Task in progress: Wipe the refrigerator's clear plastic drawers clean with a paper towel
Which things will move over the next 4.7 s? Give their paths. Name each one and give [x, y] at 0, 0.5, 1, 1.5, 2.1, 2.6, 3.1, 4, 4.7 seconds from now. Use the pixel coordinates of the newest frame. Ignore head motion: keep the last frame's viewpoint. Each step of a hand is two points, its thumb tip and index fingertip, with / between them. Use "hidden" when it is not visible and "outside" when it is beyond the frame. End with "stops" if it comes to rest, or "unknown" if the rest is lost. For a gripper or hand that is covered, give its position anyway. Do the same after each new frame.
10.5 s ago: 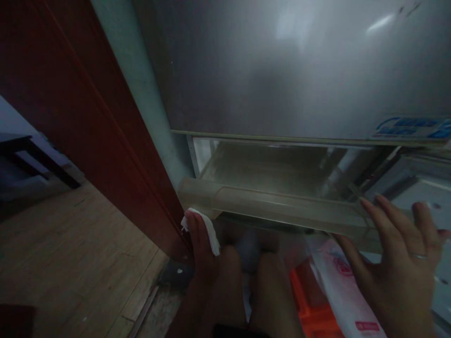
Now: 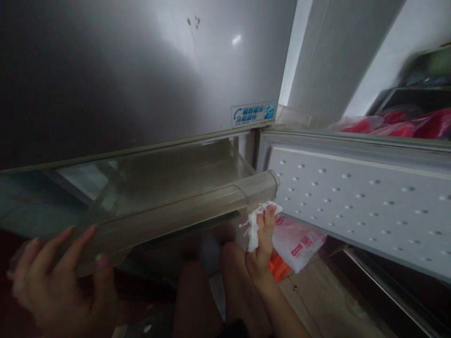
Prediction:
white paper towel: [259, 222] [262, 219] [256, 223] [249, 227] [263, 215] [259, 217] [250, 227] stops
right hand: [252, 234]/[256, 217] [255, 232]/[262, 214] [250, 237]/[254, 218] [248, 235]/[251, 216] [256, 228]/[263, 208] [252, 228]/[257, 209] [249, 235]/[252, 216] stops

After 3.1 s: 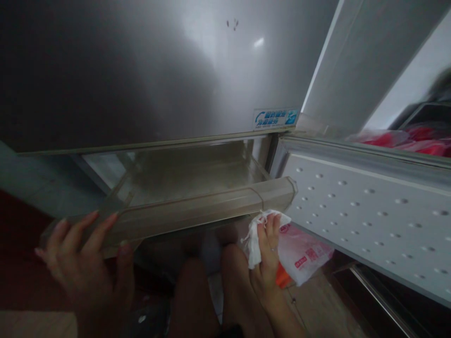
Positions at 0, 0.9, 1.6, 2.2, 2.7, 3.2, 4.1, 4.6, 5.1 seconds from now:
white paper towel: [261, 232] [261, 232] [263, 232] [272, 229] [231, 252] [226, 242] [223, 232] [217, 226] [181, 241]
left hand: [133, 240]/[109, 213] [133, 240]/[110, 213] [134, 241]/[110, 209] [136, 240]/[112, 209] [133, 239]/[115, 211] [128, 240]/[117, 213] [129, 239]/[115, 212] [125, 242]/[117, 212] [107, 251]/[115, 213]
right hand: [259, 240]/[265, 221] [257, 240]/[264, 222] [260, 242]/[266, 222] [266, 239]/[276, 220] [240, 250]/[241, 231] [240, 239]/[230, 221] [235, 231]/[232, 218] [220, 225]/[217, 210] [188, 236]/[181, 225]

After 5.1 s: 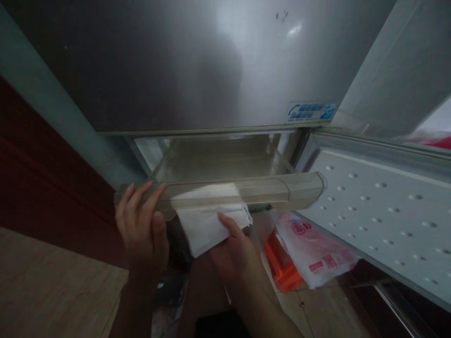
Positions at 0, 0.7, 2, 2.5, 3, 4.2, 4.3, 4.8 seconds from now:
white paper towel: [210, 217] [250, 211] [253, 213] [227, 211] [199, 215] [206, 212] [227, 210] [218, 212]
left hand: [157, 213]/[163, 185] [161, 212]/[155, 182] [159, 212]/[155, 183] [155, 213]/[150, 182] [153, 215]/[150, 185] [150, 216]/[144, 185] stops
right hand: [216, 213]/[209, 204] [255, 210]/[250, 199] [259, 210]/[254, 200] [229, 209]/[225, 196] [202, 213]/[200, 205] [208, 209]/[212, 198] [229, 207]/[235, 195] [220, 211]/[224, 198]

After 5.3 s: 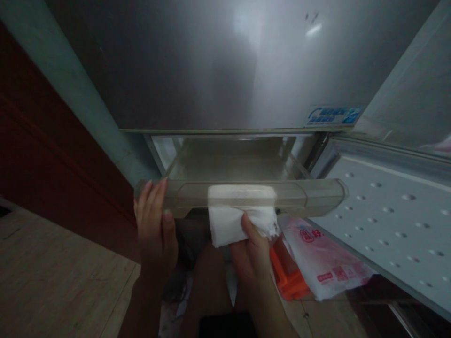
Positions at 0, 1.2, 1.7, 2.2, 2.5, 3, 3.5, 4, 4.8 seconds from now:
white paper towel: [242, 213] hidden [232, 213] [268, 211] stops
left hand: [169, 211]/[166, 181] [169, 211]/[168, 180] [170, 211]/[168, 181] [171, 210]/[170, 180] [171, 210]/[171, 180] [173, 210]/[170, 180] [175, 210]/[170, 179] [176, 209]/[171, 179] [179, 208]/[173, 178]

